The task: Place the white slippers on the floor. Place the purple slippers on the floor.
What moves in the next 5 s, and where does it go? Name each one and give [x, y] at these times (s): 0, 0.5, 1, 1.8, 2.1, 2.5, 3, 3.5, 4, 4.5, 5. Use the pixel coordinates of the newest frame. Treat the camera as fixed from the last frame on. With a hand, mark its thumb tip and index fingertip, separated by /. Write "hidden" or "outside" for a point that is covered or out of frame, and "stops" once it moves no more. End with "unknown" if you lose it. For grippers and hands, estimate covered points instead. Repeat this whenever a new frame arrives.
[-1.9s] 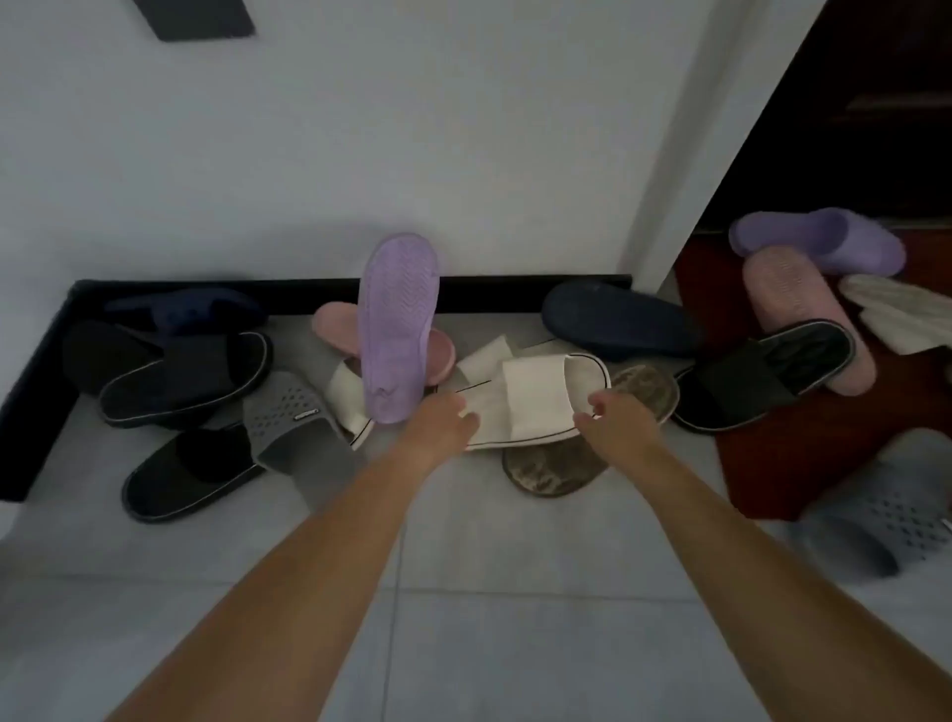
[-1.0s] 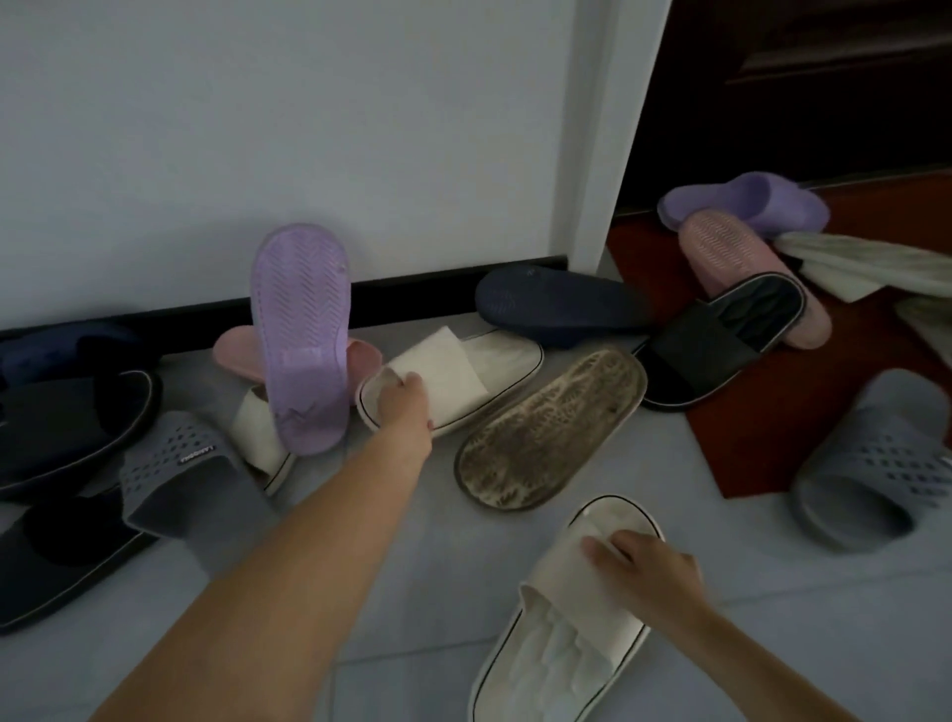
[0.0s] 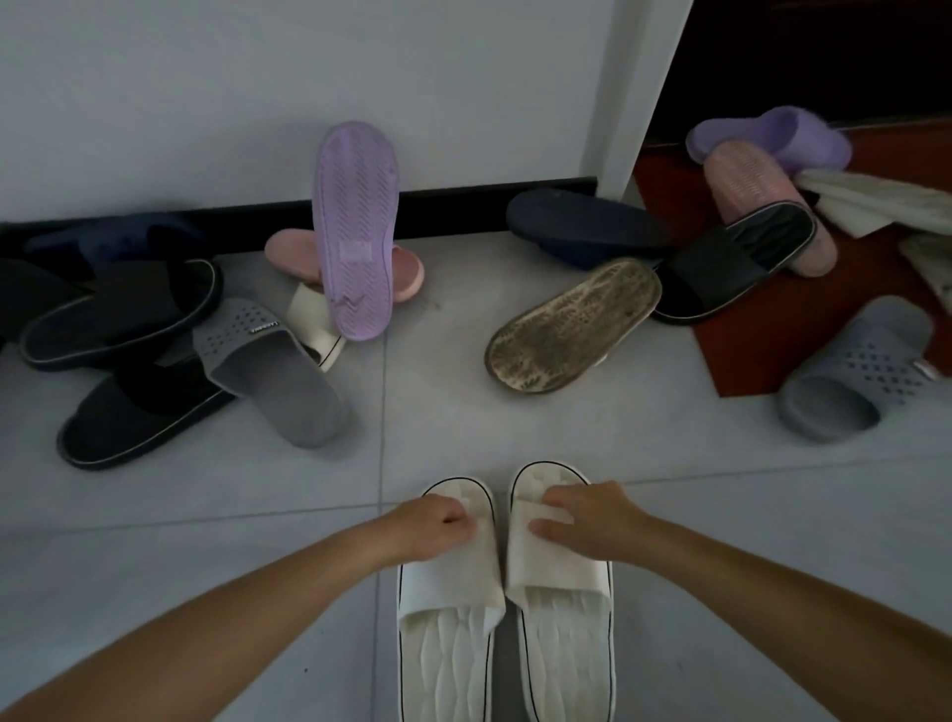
white slipper with black trim: [562, 603] [560, 608] [559, 610] [564, 614] [562, 658] [549, 649] [548, 563] stops
white slipper with black trim: [449, 610] [450, 611] [447, 614] [448, 623] [439, 664] [443, 656] [441, 582] stops
purple slipper: [355, 231] [355, 231] [355, 231] [355, 231] [355, 231] [355, 231] [355, 231] [356, 229] [466, 278] [495, 349] [637, 367]
left hand: [471, 523]/[452, 538] [484, 519]/[467, 527] [480, 511]/[480, 508] [470, 532]/[468, 525] [460, 575]/[459, 568] [462, 562]/[447, 566] [459, 484]/[457, 487] [352, 311]/[327, 304] [453, 359]/[436, 353] [475, 342]/[441, 316] [613, 368]/[609, 363]
right hand: [529, 519]/[544, 512] [516, 535]/[516, 503] [502, 539]/[505, 497] [474, 528]/[489, 531] [472, 575]/[480, 571] [494, 562]/[499, 536] [490, 510]/[498, 500] [453, 430]/[462, 428] [481, 395]/[499, 367] [532, 386]/[517, 370] [665, 407]/[686, 364]

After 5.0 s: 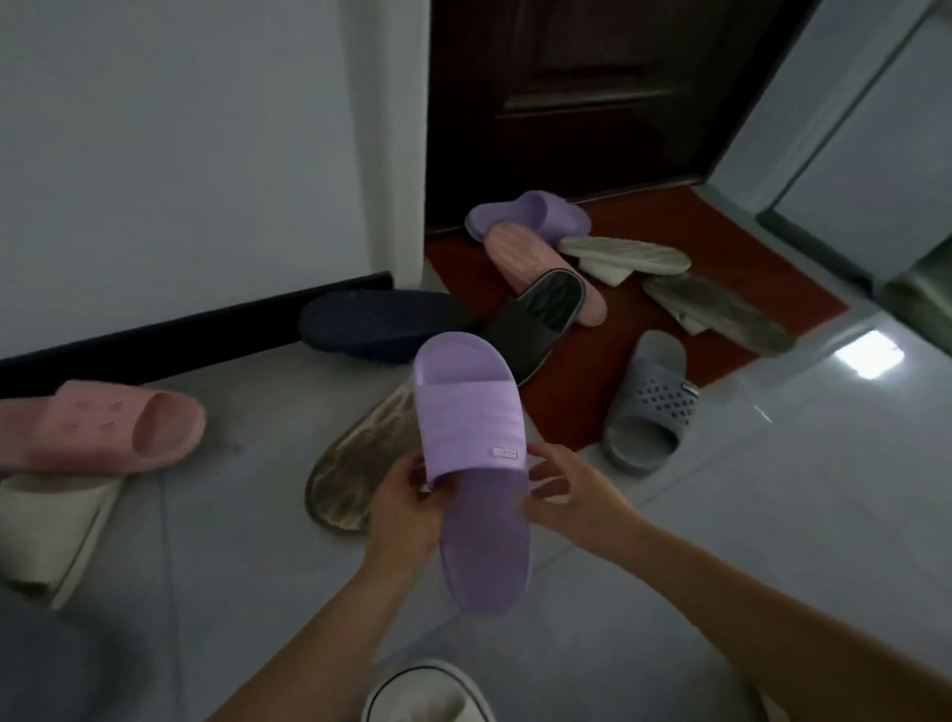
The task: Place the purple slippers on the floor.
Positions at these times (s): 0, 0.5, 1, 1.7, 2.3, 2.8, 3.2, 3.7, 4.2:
purple slipper: [473, 469] [573, 319] [569, 276] [564, 292] [620, 558] [641, 614] [651, 618] [671, 657] [687, 694]
purple slipper: [528, 217] [528, 217] [528, 217] [533, 186] [631, 202] [510, 528] [557, 666] outside outside
left hand: [451, 474]/[446, 469] [545, 324]/[543, 315] [550, 284]/[528, 279] [539, 297]/[531, 291] [595, 556]/[559, 538] [636, 630]/[603, 633] [537, 567]/[504, 542] [589, 676]/[542, 590] outside/[557, 637]
right hand: [511, 506]/[518, 449] [624, 284]/[619, 293] [570, 228]/[572, 221] [560, 189]/[559, 196] [681, 210]/[673, 216] [533, 445]/[545, 460] [515, 558]/[536, 569] [647, 658]/[571, 574] [669, 710]/[573, 606]

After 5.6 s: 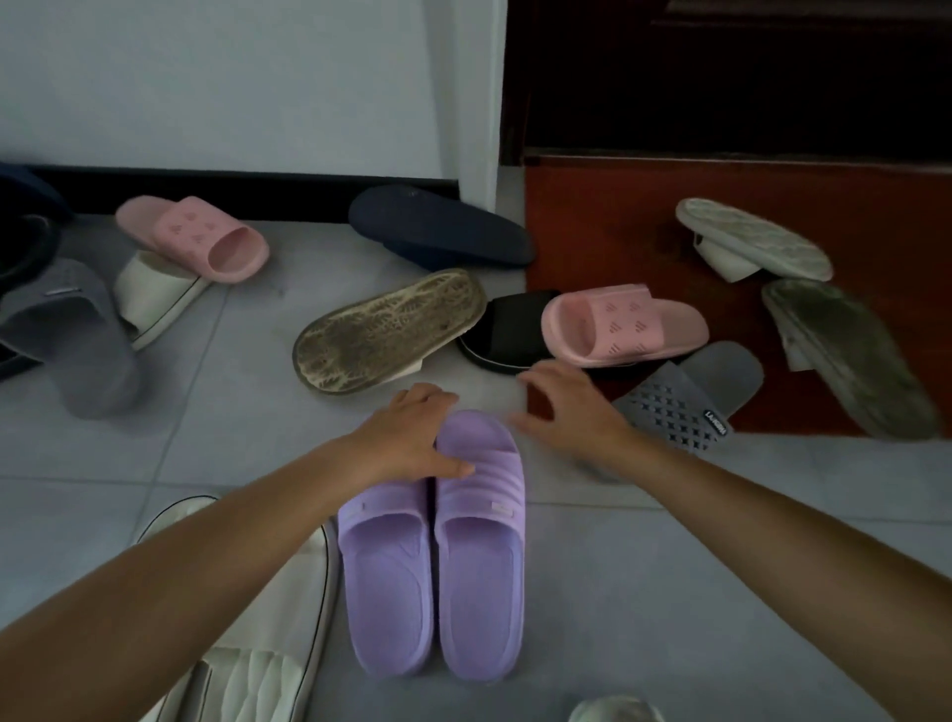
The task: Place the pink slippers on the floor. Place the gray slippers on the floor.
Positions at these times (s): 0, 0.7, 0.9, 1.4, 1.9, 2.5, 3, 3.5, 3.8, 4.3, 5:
pink slipper: [623, 327] [597, 306] [483, 325] [397, 342] [389, 348] [393, 355] [705, 550] [927, 697] [949, 714] outside outside
pink slipper: [193, 238] [193, 238] [193, 238] [193, 238] [195, 238] [334, 321] [589, 493] [759, 672] [780, 692] stops
gray perforated slipper: [684, 402] [684, 402] [684, 402] [684, 402] [684, 402] [684, 402] [684, 402] [684, 402] [684, 402] [684, 402] [651, 401]
left hand: [471, 469]/[456, 390] [452, 375]/[440, 323] [399, 343]/[375, 309] [215, 271]/[189, 250] [240, 248]/[169, 210] [327, 356]/[300, 280] [578, 545]/[588, 427] outside/[779, 631] [793, 698]/[776, 579] [779, 589]/[773, 507] [682, 455]/[686, 367]
right hand: [506, 416]/[517, 370] [595, 278]/[616, 267] [480, 285]/[495, 287] [401, 337]/[413, 333] [407, 346]/[417, 355] [405, 344]/[418, 351] [657, 509]/[667, 506] [880, 672]/[872, 644] [811, 695]/[778, 647] [843, 705]/[849, 688] [802, 450]/[866, 405]

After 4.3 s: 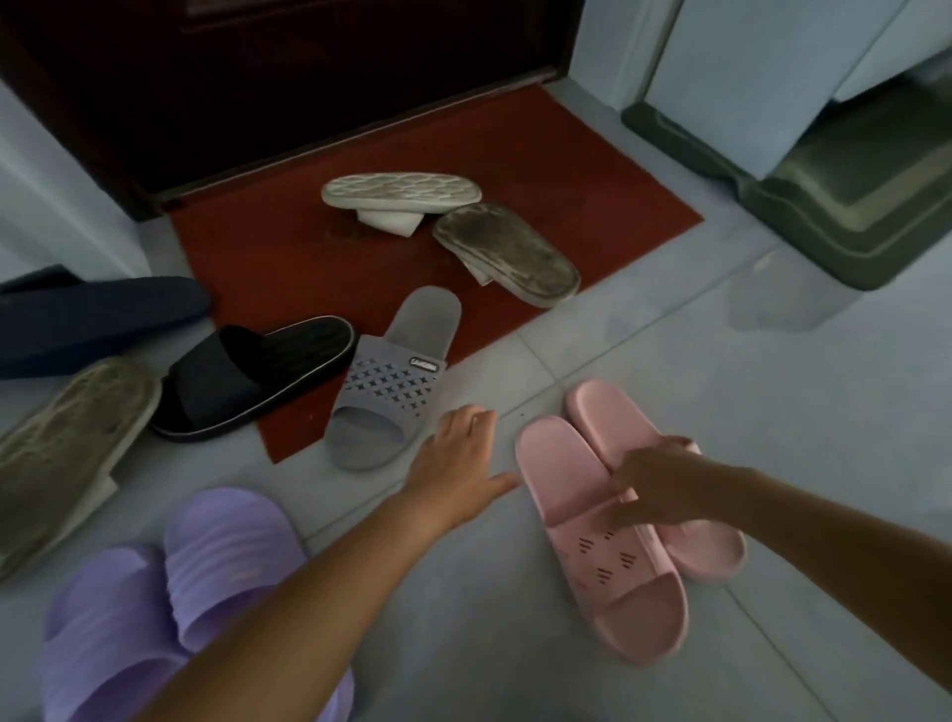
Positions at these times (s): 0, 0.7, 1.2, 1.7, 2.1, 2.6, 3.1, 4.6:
pink slipper: [654, 473] [695, 411] stops
gray perforated slipper: [393, 378] [410, 361] [413, 390] [406, 391] [223, 436] outside outside outside
left hand: [521, 469]/[494, 406] [417, 407]/[378, 331] [417, 420]/[377, 401] [275, 426]/[248, 402] [28, 574]/outside outside outside outside
right hand: [597, 523]/[609, 504] [494, 348]/[516, 287] [508, 311]/[513, 333] [369, 395]/[391, 355] [199, 437]/[232, 405] outside outside outside

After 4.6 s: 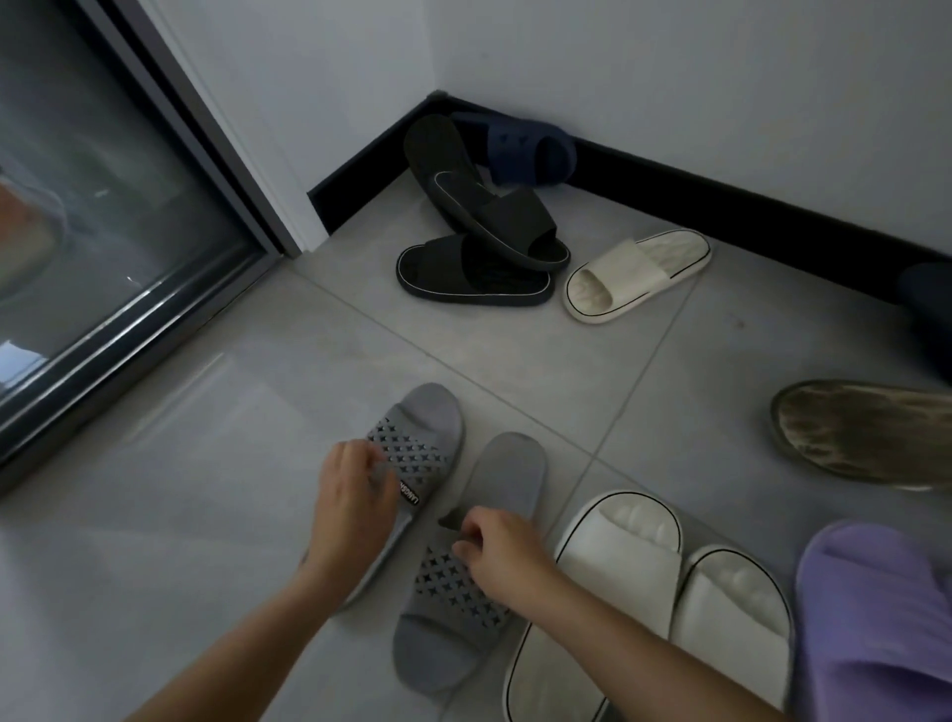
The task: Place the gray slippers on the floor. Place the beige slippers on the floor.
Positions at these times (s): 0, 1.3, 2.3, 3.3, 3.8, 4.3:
gray perforated slipper: [469, 563] [604, 457] stops
beige slipper with dirty sole: [870, 433] [934, 436] [937, 502] outside outside outside
left hand: [389, 473]/[384, 461] [880, 494]/[917, 384] [922, 369]/[865, 420] outside outside outside
right hand: [453, 534]/[461, 537] outside outside outside outside outside

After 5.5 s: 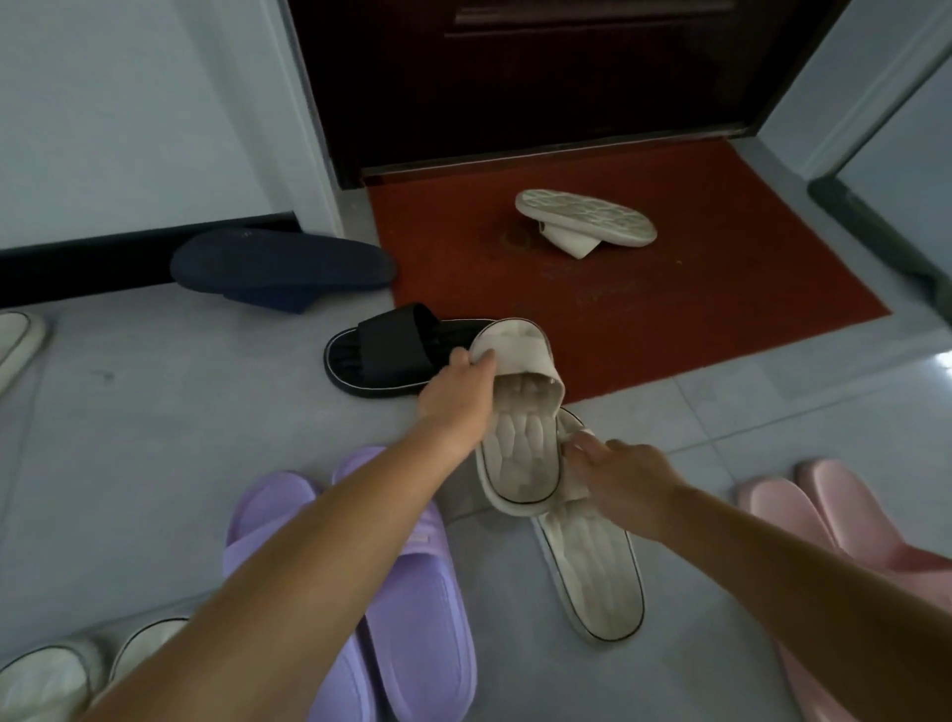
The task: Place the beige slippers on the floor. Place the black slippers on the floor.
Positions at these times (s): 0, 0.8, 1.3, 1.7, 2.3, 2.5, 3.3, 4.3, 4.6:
beige slipper with dirty sole: [588, 536] [692, 569] [755, 566] [787, 580] [787, 580] [787, 580] hidden hidden hidden
beige slipper with dirty sole: [518, 417] [587, 568] [657, 576] [690, 581] [641, 567] hidden hidden hidden hidden
black slipper with white trim: [409, 351] [409, 351] [409, 351] [409, 351] [409, 351] [421, 349] [256, 381] [42, 512] outside
left hand: [480, 381]/[489, 344] [567, 556]/[545, 494] [611, 558]/[595, 491] [532, 499]/[524, 456] [311, 421]/[296, 388] [263, 367]/[236, 349] [146, 387]/[125, 377] outside outside
right hand: [586, 492]/[566, 444] [651, 536]/[605, 454] [674, 536]/[621, 490] [657, 558]/[604, 461] [411, 391]/[413, 336] [391, 379]/[410, 322] [234, 379]/[252, 370] [21, 522]/[42, 504] outside

